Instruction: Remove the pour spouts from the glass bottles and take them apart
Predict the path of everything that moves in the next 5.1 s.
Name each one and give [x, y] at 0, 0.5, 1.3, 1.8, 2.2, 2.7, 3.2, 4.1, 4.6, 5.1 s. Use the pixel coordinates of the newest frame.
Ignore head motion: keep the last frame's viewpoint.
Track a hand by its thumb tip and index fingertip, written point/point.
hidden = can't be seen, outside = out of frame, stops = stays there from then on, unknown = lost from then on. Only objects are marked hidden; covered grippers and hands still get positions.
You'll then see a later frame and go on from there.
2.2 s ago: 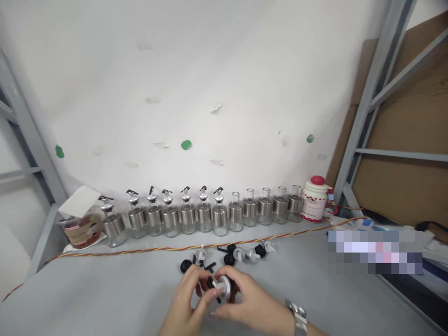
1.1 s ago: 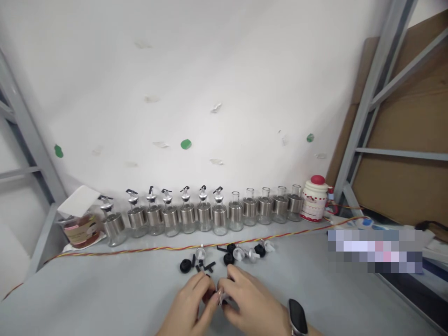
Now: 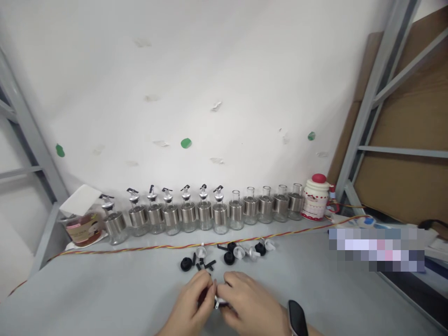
silver pour spout: [220, 301] [220, 306] [230, 282] [225, 304] [224, 298] [224, 295] [224, 297] [230, 288] [229, 276] [227, 282]
black spout stopper: hidden hidden [236, 287] [232, 305] [231, 301] [229, 298] [230, 300] [234, 288] [236, 282] [236, 289]
black spout lever: hidden [211, 310] [222, 271] [213, 300] hidden hidden hidden hidden hidden hidden
left hand: [217, 285]/[210, 301] [200, 261]/[196, 277] [207, 274]/[205, 260] [217, 294]/[212, 303] [216, 288]/[215, 296] [214, 289]/[217, 292] [214, 288]/[217, 295] [187, 253]/[189, 285] [199, 253]/[195, 270] [201, 260]/[202, 272]
right hand: [226, 305]/[222, 305] [227, 308]/[224, 306] [226, 304]/[222, 286] [223, 320]/[222, 316] [220, 311]/[216, 307] [220, 308]/[215, 304] [220, 310]/[218, 308] [228, 299]/[231, 300] [220, 285]/[219, 280] [225, 257]/[213, 274]

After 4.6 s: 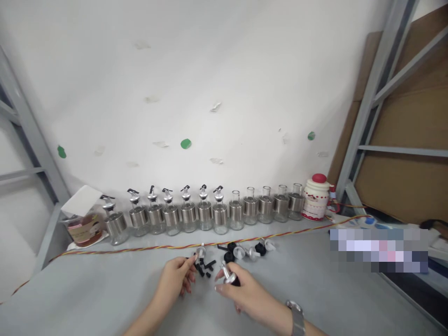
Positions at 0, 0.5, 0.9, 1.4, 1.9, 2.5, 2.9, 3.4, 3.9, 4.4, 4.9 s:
silver pour spout: [229, 276] [226, 282] [217, 292] [214, 289] [218, 287] [218, 284] [223, 289] [222, 293] [219, 284] [215, 283] [218, 290]
black spout stopper: [236, 282] [236, 289] [225, 292] [220, 290] [225, 288] [223, 285] [231, 292] [227, 295] [227, 288] [220, 284] [226, 291]
left hand: [198, 253]/[194, 271] [201, 260]/[202, 272] [211, 282]/[215, 298] [208, 281]/[212, 299] [212, 287]/[213, 301] [212, 277]/[213, 298] [216, 292]/[217, 305] [219, 274]/[215, 308] [212, 290]/[214, 298] [212, 267]/[213, 294] [209, 288]/[213, 296]
right hand: [220, 285]/[219, 280] [225, 257]/[213, 274] [220, 265]/[212, 278] [217, 271]/[216, 293] [220, 264]/[220, 290] [219, 265]/[219, 289] [220, 264]/[222, 292] [224, 273]/[230, 299] [221, 261]/[223, 293] [222, 279]/[223, 294] [220, 263]/[224, 298]

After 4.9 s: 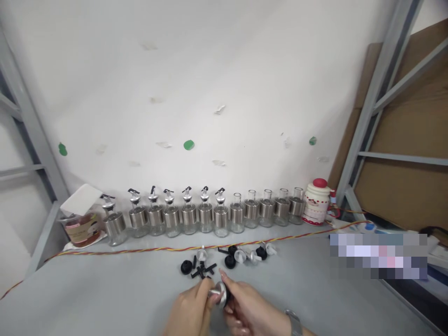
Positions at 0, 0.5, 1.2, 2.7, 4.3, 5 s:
silver pour spout: [219, 294] [218, 289] [196, 277] hidden [200, 277] [200, 277]
black spout stopper: [227, 295] [225, 289] [241, 274] hidden hidden hidden
glass bottle with steel sleeve: [221, 219] [221, 219] [221, 219] [222, 280] [228, 290] [231, 294]
silver pour spout: [221, 198] [221, 198] [221, 198] [243, 235] hidden hidden
black spout lever: [221, 190] [221, 190] [221, 190] [249, 225] hidden hidden
left hand: [211, 292]/[214, 300] [214, 281]/[213, 303] [199, 270]/[191, 287] [220, 308]/[212, 261] [227, 330]/[239, 297] outside/[244, 292]
right hand: [222, 266]/[225, 303] [226, 277]/[226, 295] [237, 268]/[244, 269] [239, 238]/[245, 246] [224, 303]/[215, 283] [228, 258]/[226, 264]

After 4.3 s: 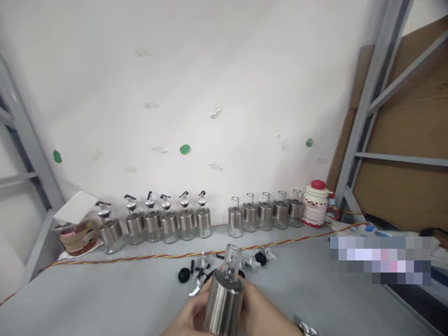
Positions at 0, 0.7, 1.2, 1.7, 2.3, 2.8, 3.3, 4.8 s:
glass bottle with steel sleeve: [225, 301] [229, 305] [221, 222] stops
silver pour spout: hidden hidden [198, 271] [202, 274] [212, 286] [221, 299] [215, 286] [217, 298]
black spout stopper: hidden hidden [198, 276] [203, 283] [212, 297] [218, 309] [213, 297] [223, 305]
black spout lever: hidden hidden hidden hidden [215, 268] [217, 269] [219, 270] [208, 287]
left hand: outside/[237, 307] outside/[242, 302] [206, 276]/[204, 256] [209, 282]/[202, 258] [219, 302]/[218, 276] [225, 318]/[223, 283] [220, 300]/[216, 273] [214, 294]/[213, 280]
right hand: [221, 315]/[212, 293] [225, 267]/[223, 272] [217, 204]/[223, 211] [215, 204]/[219, 206] [233, 270]/[233, 284] [226, 279]/[235, 298] [242, 258]/[237, 257] [220, 316]/[214, 284]

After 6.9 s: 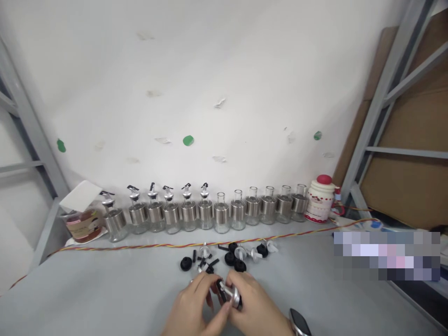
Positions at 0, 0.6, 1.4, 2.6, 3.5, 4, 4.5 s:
silver pour spout: [232, 295] [229, 293] [238, 275] [225, 296] [222, 283] stops
black spout stopper: [239, 302] [238, 301] [246, 282] [234, 299] [230, 283] [231, 289] [229, 283]
black spout lever: [220, 289] [218, 287] hidden [198, 264] stops
left hand: [223, 303]/[224, 285] [221, 301]/[223, 286] [190, 249]/[198, 273] [226, 302]/[223, 303] [216, 292]/[217, 290] [216, 294]/[217, 294] [216, 271]/[214, 308]
right hand: [234, 305]/[228, 299] [234, 300]/[227, 296] [230, 278]/[238, 279] [225, 265]/[225, 301] [226, 262]/[229, 287] [226, 269]/[228, 292] [231, 275]/[232, 293]

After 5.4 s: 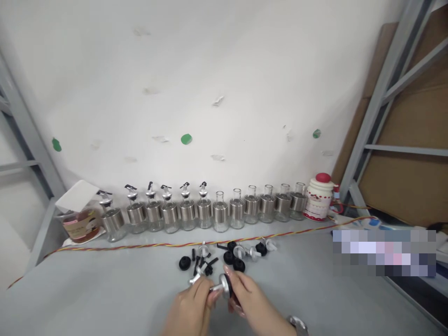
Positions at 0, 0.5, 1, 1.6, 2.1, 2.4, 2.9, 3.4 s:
silver pour spout: [222, 286] [222, 288] [221, 286] [218, 289] [218, 282] [220, 287] [210, 282] [197, 264]
black spout stopper: [230, 287] [230, 289] [228, 286] [225, 289] [225, 281] [227, 287] [223, 280] [251, 267]
left hand: [214, 292]/[216, 301] [216, 295]/[215, 305] [216, 288]/[216, 307] [217, 273]/[212, 304] [211, 281]/[210, 300] [212, 286]/[213, 303] [207, 264]/[199, 298] [200, 264]/[193, 280]
right hand: [225, 266]/[225, 290] [226, 270]/[227, 293] [223, 264]/[226, 289] [228, 282]/[228, 297] [230, 263]/[227, 283] [226, 268]/[226, 291] [229, 283]/[225, 283] [254, 269]/[252, 268]

